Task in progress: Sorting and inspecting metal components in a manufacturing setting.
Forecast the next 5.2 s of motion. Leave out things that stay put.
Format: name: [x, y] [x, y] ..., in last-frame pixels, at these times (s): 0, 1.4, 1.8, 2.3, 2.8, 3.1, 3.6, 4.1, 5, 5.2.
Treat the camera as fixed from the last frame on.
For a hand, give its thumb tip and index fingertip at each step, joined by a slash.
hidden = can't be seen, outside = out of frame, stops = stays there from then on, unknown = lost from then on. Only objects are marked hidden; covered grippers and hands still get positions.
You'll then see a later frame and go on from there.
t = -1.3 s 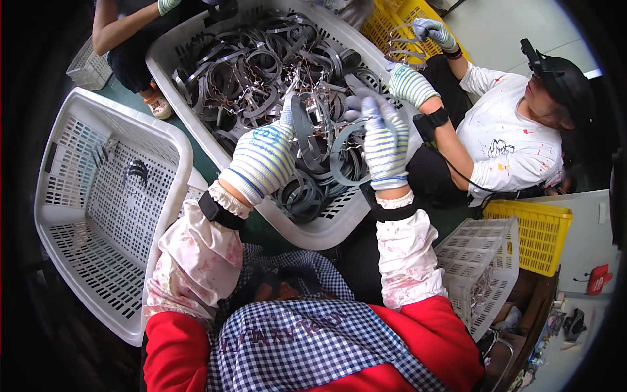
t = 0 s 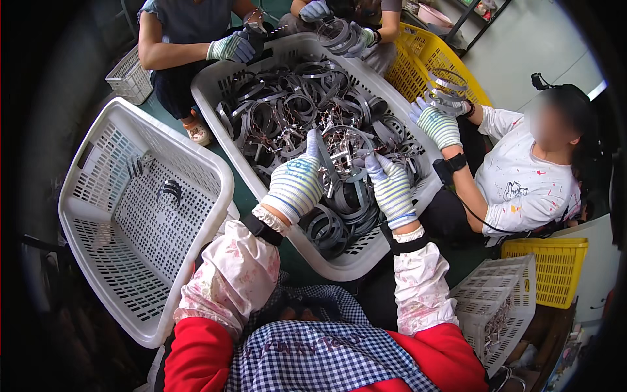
metal holder with wavy prongs: [333, 162] [323, 157] [313, 154] [315, 149] [308, 151] [296, 128] [314, 141] [340, 164] [340, 169] [342, 171]
gray metal ring: [327, 164] [312, 155] [310, 145] [312, 140] [304, 145] [296, 135] [308, 144] [328, 166] [330, 169] [332, 174]
gray metal ring: [349, 152] [390, 162] [370, 154] [346, 161] [362, 143] [387, 152] [389, 145] [386, 159] [375, 166] [363, 166]
left hand: [313, 178]/[309, 130] [299, 170]/[289, 121] [318, 157]/[311, 138] [334, 156]/[326, 139] [327, 154]/[312, 132] [317, 143]/[309, 128] [309, 157]/[304, 133] [309, 177]/[317, 128] [310, 175]/[319, 133] [311, 178]/[318, 136]
right hand: [360, 160]/[357, 160] [376, 170]/[379, 173] [354, 173]/[358, 168] [338, 179]/[337, 168] [362, 160]/[360, 161] [373, 165]/[376, 166] [392, 151]/[388, 155] [414, 155]/[397, 157] [392, 176]/[374, 181] [371, 182]/[357, 182]

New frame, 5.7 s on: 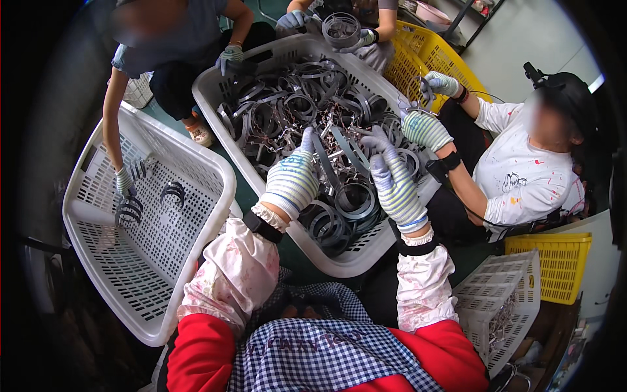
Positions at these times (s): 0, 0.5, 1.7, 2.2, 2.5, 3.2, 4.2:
metal holder with wavy prongs: [335, 157] [319, 154] [300, 141] [323, 152] [338, 164] [346, 172] [347, 173]
gray metal ring: [325, 162] [314, 157] [298, 143] [310, 157] [327, 167] [333, 174] [334, 175]
gray metal ring: [351, 151] [330, 137] [303, 121] [332, 146] [350, 166] [355, 173] [356, 175]
gray metal ring: hidden hidden [351, 164] [419, 163] [396, 164] [375, 174] [374, 174]
left hand: [308, 171]/[307, 139] [319, 169]/[317, 148] [322, 158]/[322, 147] [313, 164]/[309, 131] [322, 169]/[317, 125] [310, 174]/[323, 129] [314, 181]/[326, 133]
right hand: [371, 162]/[367, 142] [357, 163]/[356, 144] [369, 162]/[360, 161] [410, 143]/[402, 137] [388, 146]/[378, 139] [369, 155]/[371, 147] [368, 162]/[362, 158]

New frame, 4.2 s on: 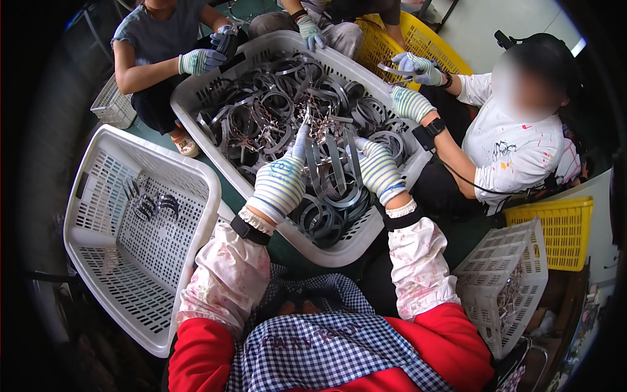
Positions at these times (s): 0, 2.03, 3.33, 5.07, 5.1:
metal holder with wavy prongs: [325, 162] [181, 269] hidden hidden hidden
gray metal ring: [312, 166] [179, 272] hidden hidden hidden
left hand: [294, 174]/[299, 125] [185, 258]/[187, 259] [308, 149]/[286, 130] [240, 122]/[239, 115] [239, 122]/[238, 115]
right hand: [346, 148]/[341, 145] [329, 157]/[343, 152] [371, 123]/[382, 119] [300, 195]/[303, 187] [298, 190]/[302, 182]

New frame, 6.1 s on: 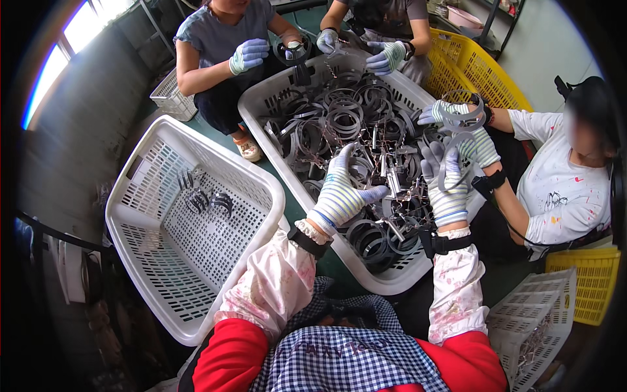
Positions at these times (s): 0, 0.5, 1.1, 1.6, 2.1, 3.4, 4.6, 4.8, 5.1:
metal holder with wavy prongs and long stem: [370, 181] [375, 192] [373, 195] [367, 195] [355, 191] [370, 183] [343, 176] [332, 177] [337, 174]
light gray metal ring: [455, 165] [410, 172] [377, 185] [376, 182] [366, 162] [369, 170] [342, 155] [330, 157] [336, 161]
left hand: [382, 191]/[350, 144] [385, 208]/[378, 160] [386, 209]/[378, 162] [381, 194]/[353, 149] [357, 166]/[354, 154] [355, 163]/[361, 155] [320, 152]/[334, 156] [321, 150]/[333, 155] [333, 151]/[337, 147]
right hand: [455, 150]/[445, 143] [411, 159]/[399, 156] [389, 168]/[383, 163] [393, 169]/[385, 163] [382, 210]/[407, 141] [384, 183]/[388, 162] [368, 217]/[366, 208] [380, 199]/[377, 188] [400, 162]/[396, 159]

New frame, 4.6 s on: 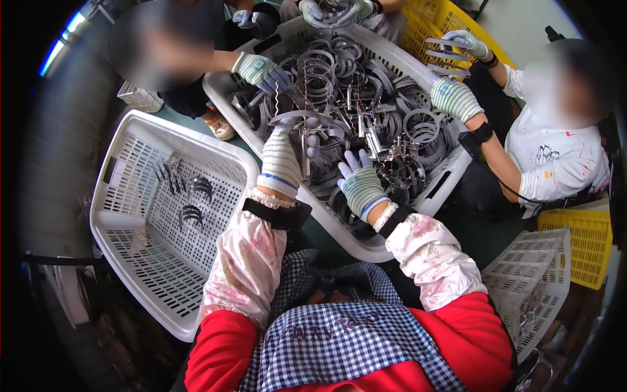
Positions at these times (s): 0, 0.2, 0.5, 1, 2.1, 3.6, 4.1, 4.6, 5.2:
metal holder with wavy prongs and long stem: [306, 142] [294, 145] [299, 141] [330, 154] [324, 157] [291, 127] [285, 128] [299, 132] [300, 130]
light gray metal ring: [302, 121] [290, 125] [296, 127] [327, 159] [318, 161] [291, 130] [284, 129] [294, 135] [293, 136]
light gray metal ring: hidden hidden [371, 142] [384, 140] [349, 146] [293, 107] [285, 104] [307, 116] [305, 118]
light gray metal ring: hidden hidden hidden hidden hidden [329, 129] [337, 116] [344, 116] [345, 118]
left hand: [278, 121]/[293, 123] [278, 119]/[292, 123] [290, 117]/[295, 113] [323, 141]/[323, 122] [313, 146]/[313, 132] [274, 118]/[278, 113] [275, 116]/[283, 117] [284, 121]/[281, 111] [289, 126]/[271, 101]
right hand: [342, 182]/[339, 172] [351, 161]/[347, 151] [367, 119]/[361, 117] [377, 117]/[366, 109] [374, 136]/[346, 129] [324, 156]/[324, 146] [334, 122]/[336, 113] [347, 113]/[342, 99] [347, 116]/[347, 99]

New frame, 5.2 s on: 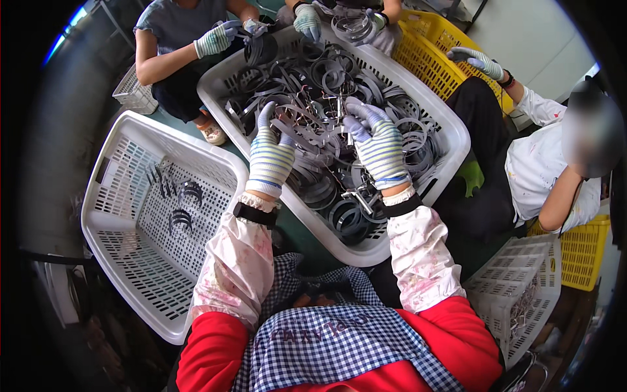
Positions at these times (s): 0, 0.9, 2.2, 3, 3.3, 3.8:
metal holder with wavy prongs and long stem: [302, 132] [329, 149] [328, 147] [320, 148] [173, 153] [181, 255]
light gray metal ring: [294, 137] [321, 161] [313, 164] [303, 169] [175, 165] [180, 263]
light gray metal ring: [308, 121] [334, 147] [329, 150] [318, 152] [176, 138] [181, 251]
light gray metal ring: [347, 122] [358, 140] [344, 135] [332, 132] [175, 112] [181, 242]
left hand: [291, 128]/[275, 102] [310, 134]/[305, 106] [315, 138]/[312, 112] [306, 139]/[302, 114] [174, 142]/[188, 128] [160, 259]/[164, 258]
right hand: [349, 121]/[349, 104] [362, 116]/[353, 103] [350, 136]/[342, 126] [359, 131]/[347, 131] [386, 124]/[372, 131] [389, 135]/[378, 138]

